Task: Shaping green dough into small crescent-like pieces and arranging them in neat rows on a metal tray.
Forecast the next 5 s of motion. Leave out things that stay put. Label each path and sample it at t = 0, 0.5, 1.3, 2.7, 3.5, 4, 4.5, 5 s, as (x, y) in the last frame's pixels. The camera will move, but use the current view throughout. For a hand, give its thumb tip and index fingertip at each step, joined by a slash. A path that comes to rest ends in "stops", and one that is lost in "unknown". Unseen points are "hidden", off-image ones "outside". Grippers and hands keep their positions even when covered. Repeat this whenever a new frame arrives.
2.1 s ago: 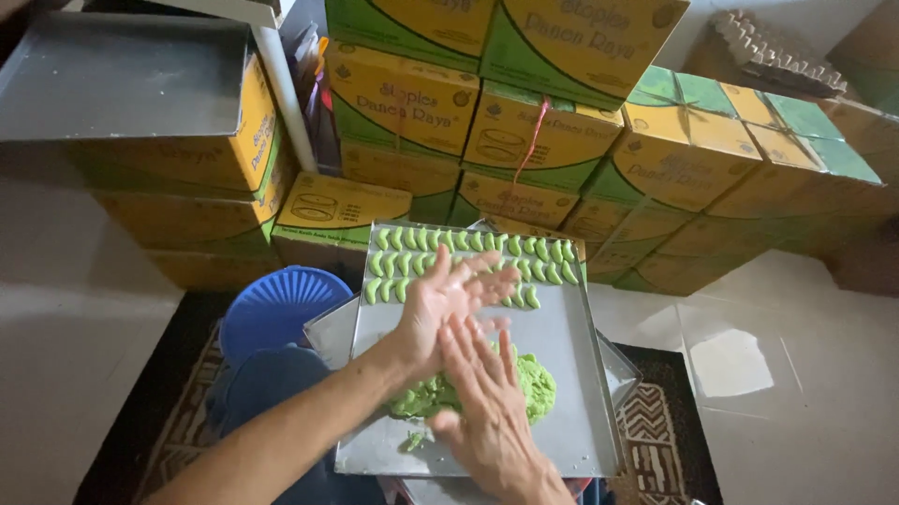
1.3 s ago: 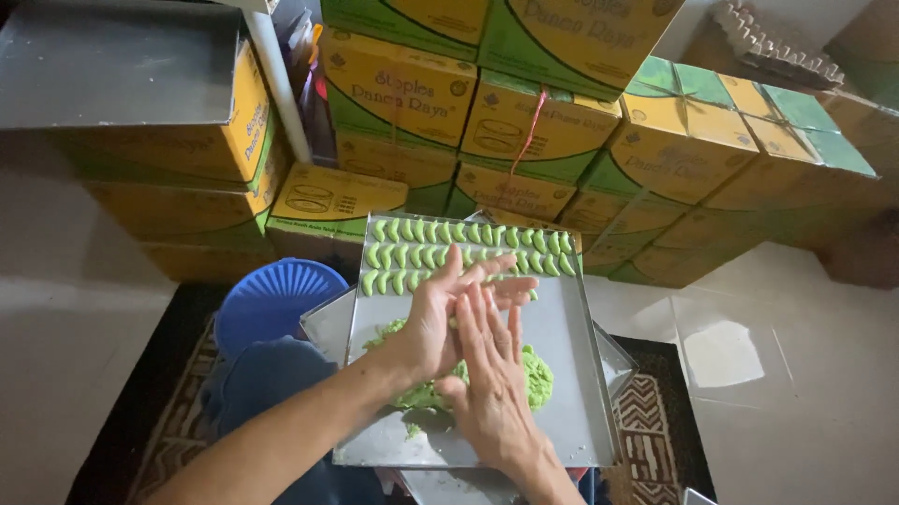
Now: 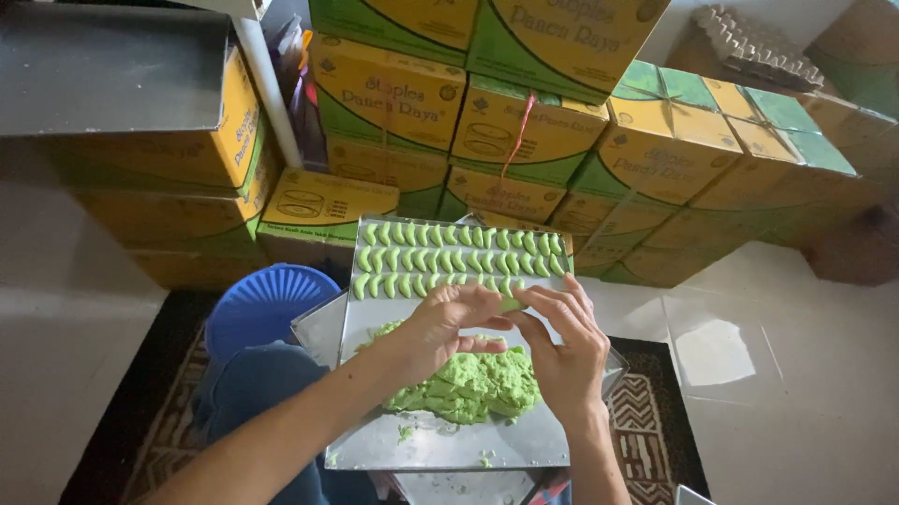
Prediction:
small green dough crescent: (511, 303) (513, 301) (549, 291) (533, 289) stops
left hand: (500, 299)/(507, 309) (499, 302)/(513, 304) (481, 276)/(490, 266) (474, 239)/(486, 227) (455, 249)/(468, 236) (459, 258)/(470, 249) (466, 271)/(481, 268) (464, 269)/(479, 260)
right hand: (515, 312)/(516, 297) (522, 312)/(527, 289) (557, 292)/(555, 280) (551, 292)/(540, 279) (498, 323)/(482, 307) (460, 370)/(448, 360) (467, 357)/(451, 345) (458, 355)/(451, 354)

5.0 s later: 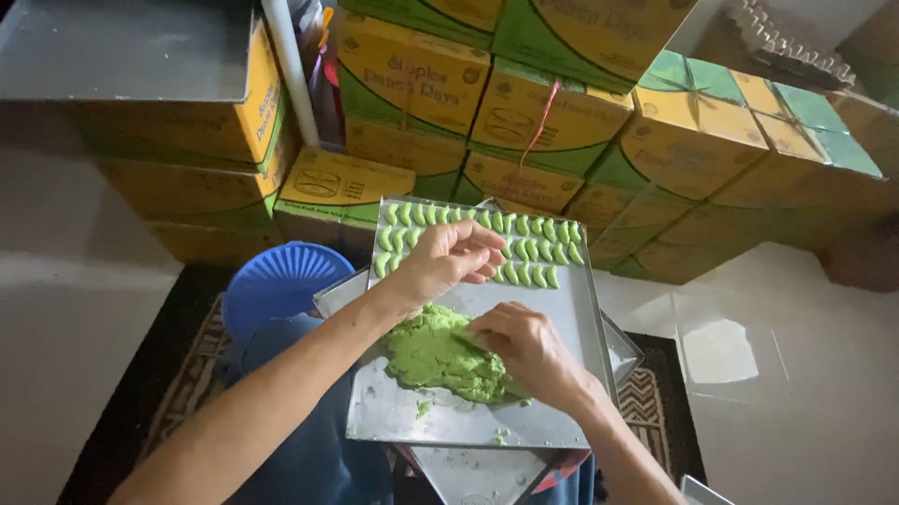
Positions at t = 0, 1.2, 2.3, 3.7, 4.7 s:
small green dough crescent: (475, 337) (518, 290) (527, 292) (523, 286) (530, 299)
left hand: (489, 252)/(503, 243) (522, 279)/(530, 285) (531, 294)/(539, 293) (529, 291)/(533, 304) (527, 296)/(534, 308)
right hand: (478, 337)/(471, 335) (523, 300)/(519, 292) (529, 299)/(532, 280) (519, 302)/(521, 279) (528, 304)/(526, 288)

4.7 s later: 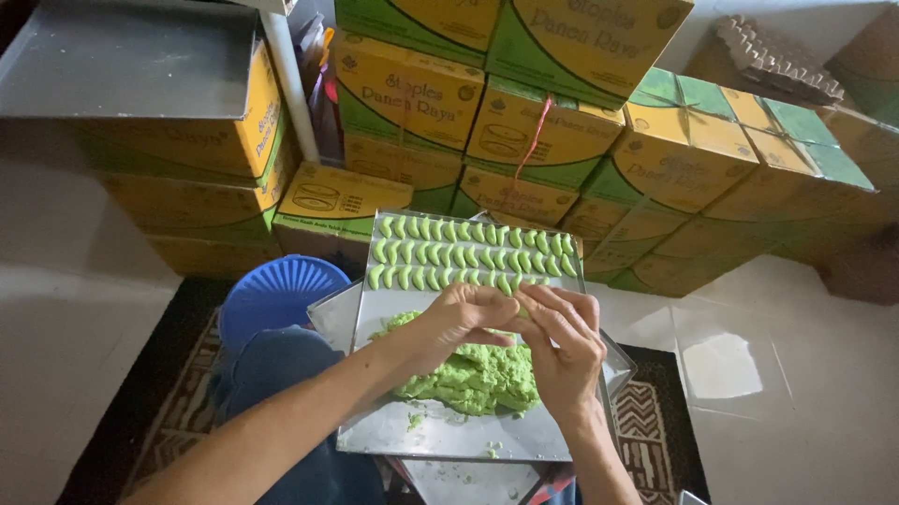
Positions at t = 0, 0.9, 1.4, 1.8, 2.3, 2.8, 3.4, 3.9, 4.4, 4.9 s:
small green dough crescent: (521, 310) (520, 313) (512, 311) (521, 307) (528, 308) (519, 306) (525, 308) (518, 302) (520, 305) (569, 296)
left hand: (518, 306)/(526, 319) (521, 303)/(537, 318) (513, 290)/(536, 324) (508, 277)/(534, 307) (524, 310)/(535, 308) (517, 306)/(528, 318) (518, 306)/(527, 318) (513, 283)/(529, 305) (515, 298)/(524, 306) (496, 273)/(511, 272)
right hand: (519, 314)/(517, 298) (521, 318)/(522, 304) (520, 315)/(517, 302) (521, 316)/(523, 291) (519, 317)/(525, 292) (520, 317)/(518, 301) (521, 314)/(522, 293) (524, 311)/(527, 289) (524, 308)/(525, 293) (577, 293)/(572, 283)

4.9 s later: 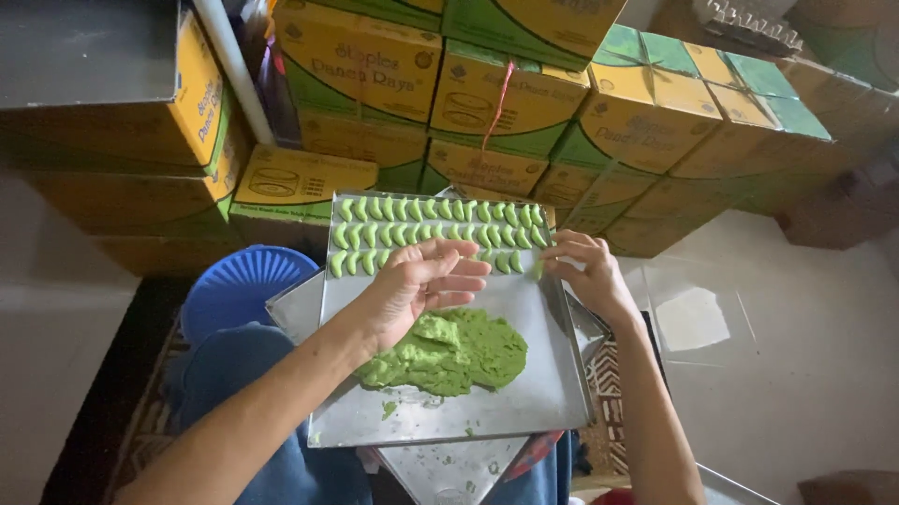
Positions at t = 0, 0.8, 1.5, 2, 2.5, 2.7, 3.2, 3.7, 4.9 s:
small green dough crescent: (538, 268) (527, 260) (519, 264) stops
small green dough crescent: hidden hidden hidden hidden hidden (483, 317) (500, 301) (479, 287) (482, 287)
left hand: (459, 252)/(476, 249) (449, 241)/(464, 235) (443, 234)/(457, 224) (444, 238)/(457, 227) (447, 241)/(459, 231) (448, 244)/(461, 234) (462, 261)/(473, 253) (474, 280)/(487, 270) (483, 289)/(495, 274)
right hand: (546, 264)/(541, 254) (531, 272)/(535, 264) (472, 309)/(466, 308) (435, 336)/(428, 330) (474, 325)/(461, 313) (486, 321)/(472, 312) (500, 311)/(487, 290) (476, 299)/(473, 270) (482, 298)/(477, 282)

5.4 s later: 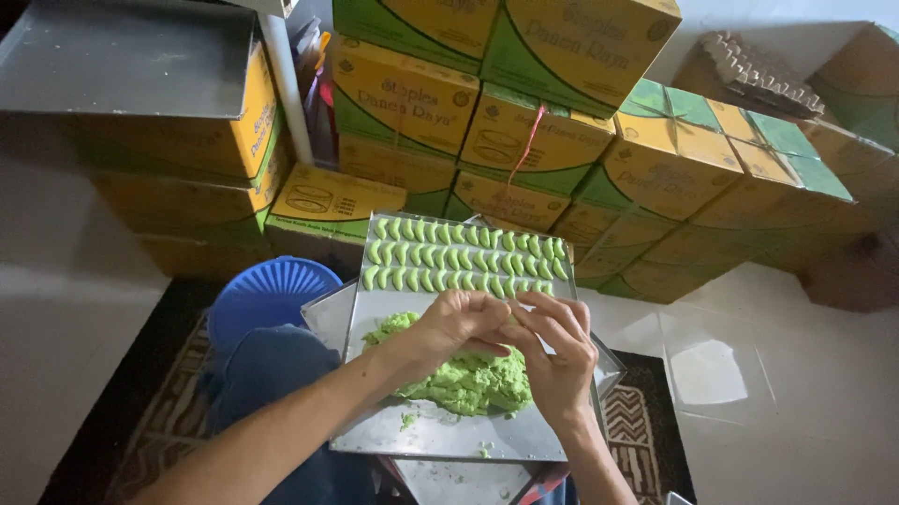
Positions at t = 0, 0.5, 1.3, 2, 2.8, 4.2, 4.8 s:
left hand: (510, 308)/(517, 322) (507, 305)/(511, 318) (509, 312)/(513, 305) (515, 297)/(517, 321) (512, 314)/(510, 322) (509, 299)/(520, 310) (514, 287)/(532, 309)
right hand: (514, 321)/(510, 311) (507, 325)/(509, 309) (505, 322)/(510, 304) (504, 323)/(509, 307) (503, 326)/(507, 308) (504, 319)/(507, 299) (504, 323)/(519, 289)

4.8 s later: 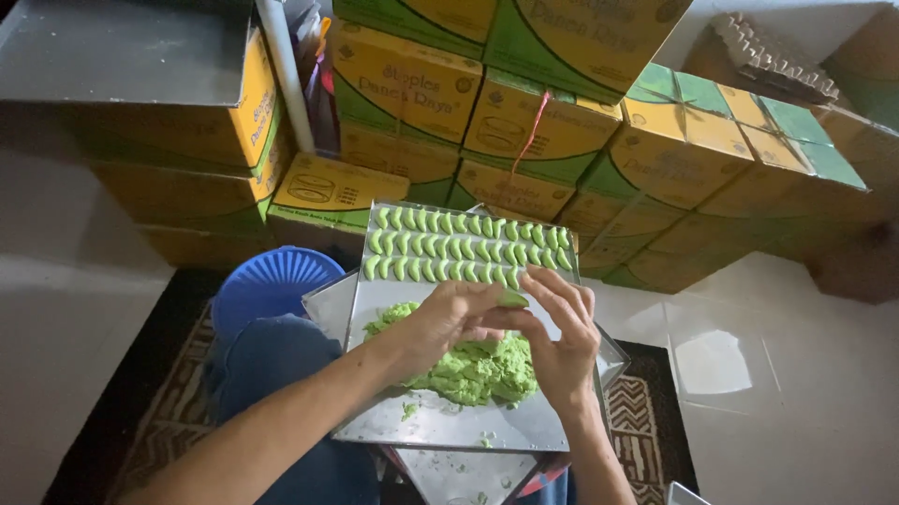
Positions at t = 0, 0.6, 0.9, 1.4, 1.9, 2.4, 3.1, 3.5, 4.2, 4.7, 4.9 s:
small green dough crescent: (513, 299) (516, 299) (516, 305) (527, 294) (537, 284) (582, 295) (569, 288) stops
left hand: (519, 276)/(537, 299) (509, 296)/(527, 314) (510, 296)/(538, 314) (514, 296)/(517, 308) (492, 267)/(520, 281) (488, 270)/(514, 279) (472, 252)/(496, 255) (453, 236)/(476, 234) (480, 287)/(491, 273) (480, 350)/(480, 328) (483, 358)/(475, 343)
right hand: (508, 313)/(523, 278) (509, 311)/(518, 285) (518, 307)/(514, 293) (508, 302)/(513, 289) (547, 286)/(543, 270) (585, 290)/(581, 281) (567, 295)/(573, 294) (568, 291)/(571, 289) (495, 348)/(484, 332) (494, 354)/(486, 344) (491, 355)/(484, 345)

